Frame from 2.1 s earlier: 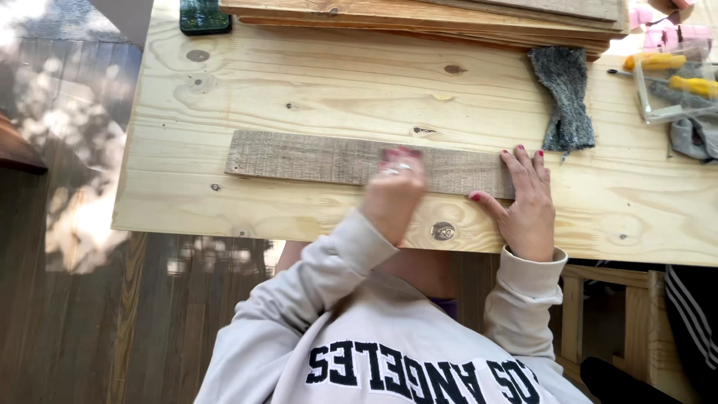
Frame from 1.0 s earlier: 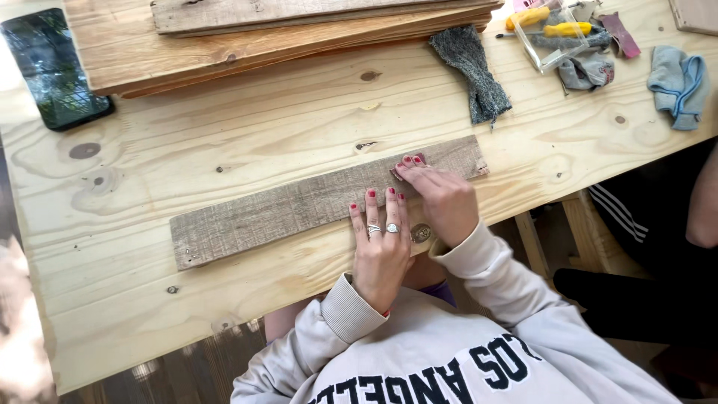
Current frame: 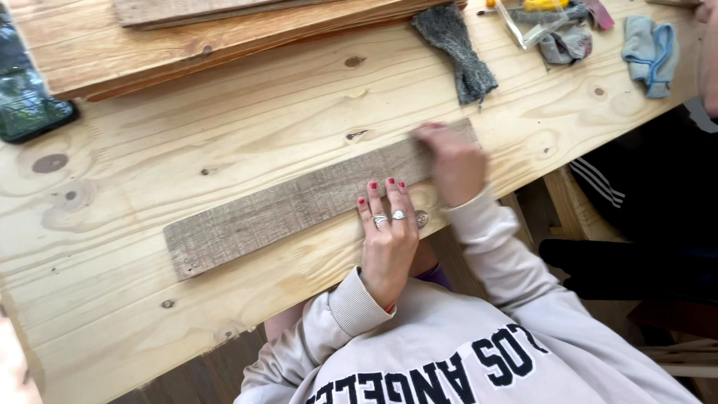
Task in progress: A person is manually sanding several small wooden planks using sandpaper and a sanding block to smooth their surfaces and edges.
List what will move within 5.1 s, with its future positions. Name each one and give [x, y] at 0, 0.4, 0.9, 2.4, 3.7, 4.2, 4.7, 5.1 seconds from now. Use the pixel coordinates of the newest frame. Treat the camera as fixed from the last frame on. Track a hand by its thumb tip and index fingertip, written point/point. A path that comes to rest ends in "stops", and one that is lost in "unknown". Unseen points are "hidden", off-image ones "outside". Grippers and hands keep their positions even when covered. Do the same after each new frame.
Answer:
thin weathered wooden plank: [323, 196] [329, 199] [327, 195] [329, 196] [324, 203] [337, 198] stops
small folded maroon sandpaper piece: [424, 134] [492, 114] [477, 131] [458, 120] [437, 135] [440, 168] [448, 169] [438, 168]
left hand: [404, 210]/[399, 185] [415, 241]/[404, 188] [455, 183]/[460, 156] [459, 183]/[462, 154] [409, 211]/[411, 189] stops
right hand: [432, 143]/[414, 136] [500, 115]/[494, 108] [480, 123]/[477, 119] [467, 114]/[449, 118] [437, 131]/[423, 135] [447, 166]/[430, 171] [443, 174]/[427, 183] [447, 161]/[432, 173]

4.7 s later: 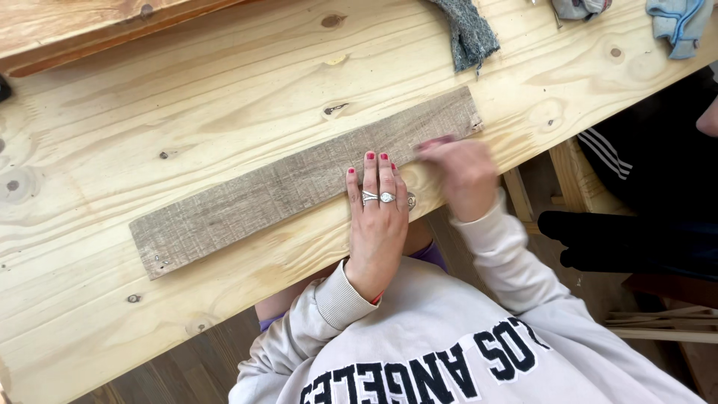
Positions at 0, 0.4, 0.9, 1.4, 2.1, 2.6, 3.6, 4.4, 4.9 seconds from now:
thin weathered wooden plank: [310, 177] [313, 177] [309, 178] [315, 177] [326, 166] [328, 164] [332, 162] stops
small folded maroon sandpaper piece: [434, 145] [424, 143] [406, 135] [377, 149] [271, 201] [310, 169] [255, 220] [261, 217] [229, 206]
left hand: [388, 194]/[391, 166] [386, 195]/[391, 167] [387, 195]/[390, 169] [416, 211]/[385, 159] [353, 243]/[281, 190] [406, 220]/[337, 155] [343, 255]/[274, 209] [373, 259]/[277, 204] [342, 237]/[237, 192]
right hand: [428, 151]/[411, 160] [433, 135]/[417, 148] [411, 128]/[400, 144] [397, 154]/[385, 151] [424, 138]/[410, 116] [412, 147]/[408, 116] stops

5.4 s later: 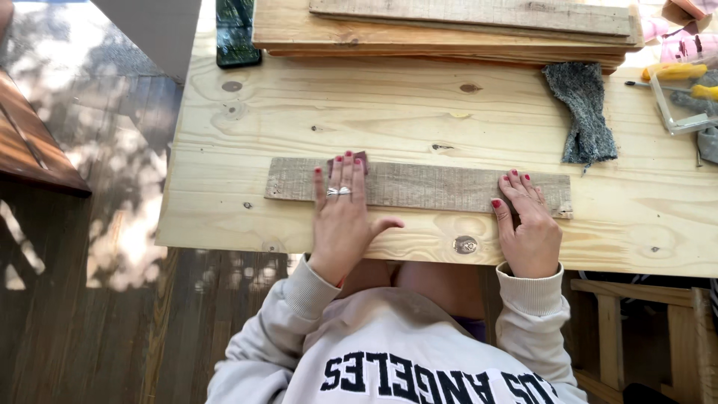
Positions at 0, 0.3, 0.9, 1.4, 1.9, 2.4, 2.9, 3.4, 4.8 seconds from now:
thin weathered wooden plank: [418, 186] [419, 188] [420, 186] [420, 185] [417, 182] [415, 184] [415, 183] [418, 182] [433, 193]
small folded maroon sandpaper piece: [351, 164] [450, 189] [485, 187] [389, 162] [412, 165] [439, 167] [442, 167] [437, 153] [471, 208]
left hand: [417, 233]/[373, 163] [485, 283]/[462, 190] [416, 246]/[398, 190] [417, 232]/[425, 202] [412, 221]/[427, 197] [413, 220]/[426, 196] [414, 220]/[427, 196] [417, 219]/[427, 196] [421, 228]/[438, 206]
right hand: [494, 202]/[501, 179] [495, 199]/[500, 177] [499, 196]/[489, 191] [393, 173]/[393, 168] [412, 170]/[413, 169] [437, 168]/[438, 172] [441, 170]/[443, 171] [439, 157]/[437, 157] [487, 210]/[475, 210]

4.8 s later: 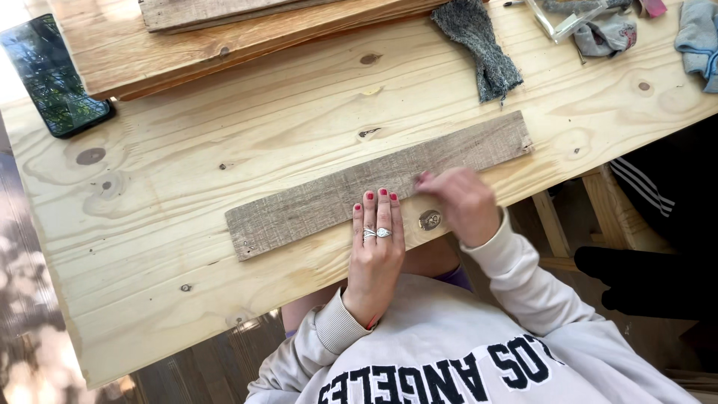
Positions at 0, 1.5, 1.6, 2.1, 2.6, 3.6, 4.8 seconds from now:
thin weathered wooden plank: [381, 184] [383, 180] [383, 179] [387, 182] [393, 180] [406, 188] [401, 195]
small folded maroon sandpaper piece: [422, 182] [413, 156] [411, 155] [423, 137] [488, 137] [408, 184] [528, 124]
left hand: [385, 225]/[393, 197] [388, 224]/[395, 193] [388, 224]/[395, 193] [402, 249]/[395, 199] [298, 243]/[233, 208] [293, 251]/[272, 237] [285, 259]/[270, 249]
right hand: [437, 178]/[426, 182] [414, 163]/[413, 166] [408, 171]/[408, 176] [434, 126]/[428, 134] [498, 141]/[489, 142] [433, 198]/[406, 191] [534, 128]/[524, 128]

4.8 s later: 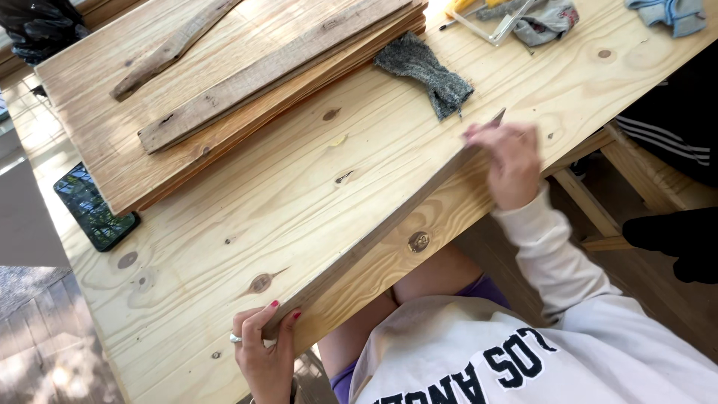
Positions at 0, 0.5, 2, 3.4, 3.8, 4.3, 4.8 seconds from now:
thin weathered wooden plank: [384, 228] [382, 226] [391, 225] [388, 230] [386, 233] [382, 220] [324, 175]
small folded maroon sandpaper piece: [471, 137] [483, 124] [474, 155] [501, 129] [511, 145] [505, 152] [433, 77]
left hand: [292, 313]/[276, 306] [292, 313]/[274, 306] [364, 277]/[364, 247] [437, 228]/[446, 197] [441, 230]/[446, 199] [396, 244]/[365, 207] [323, 183]/[322, 172]
right hand: [478, 139]/[469, 141] [484, 129]/[483, 125] [468, 165]/[463, 164] [505, 130]/[500, 131] [516, 138]/[508, 139] [521, 149]/[513, 149] [441, 72]/[424, 79]

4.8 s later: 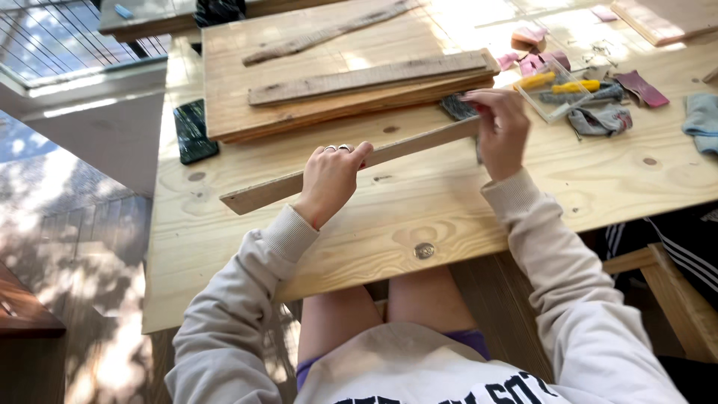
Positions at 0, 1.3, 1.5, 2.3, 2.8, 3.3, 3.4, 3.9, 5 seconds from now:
thin weathered wooden plank: [365, 159] [356, 147] stops
small folded maroon sandpaper piece: [471, 101] [411, 110] [409, 112] [391, 122] [406, 109] [386, 121] [410, 110] [431, 97] [388, 120]
left hand: [362, 165]/[365, 156] [352, 150]/[354, 143] stops
right hand: [478, 99]/[464, 100] [416, 112]/[403, 115] [417, 110]/[405, 112] [403, 118]/[394, 121] [410, 110]/[401, 113] [400, 117]/[390, 122] [415, 110]/[406, 113] [435, 99]/[424, 101] [402, 118]/[390, 121]

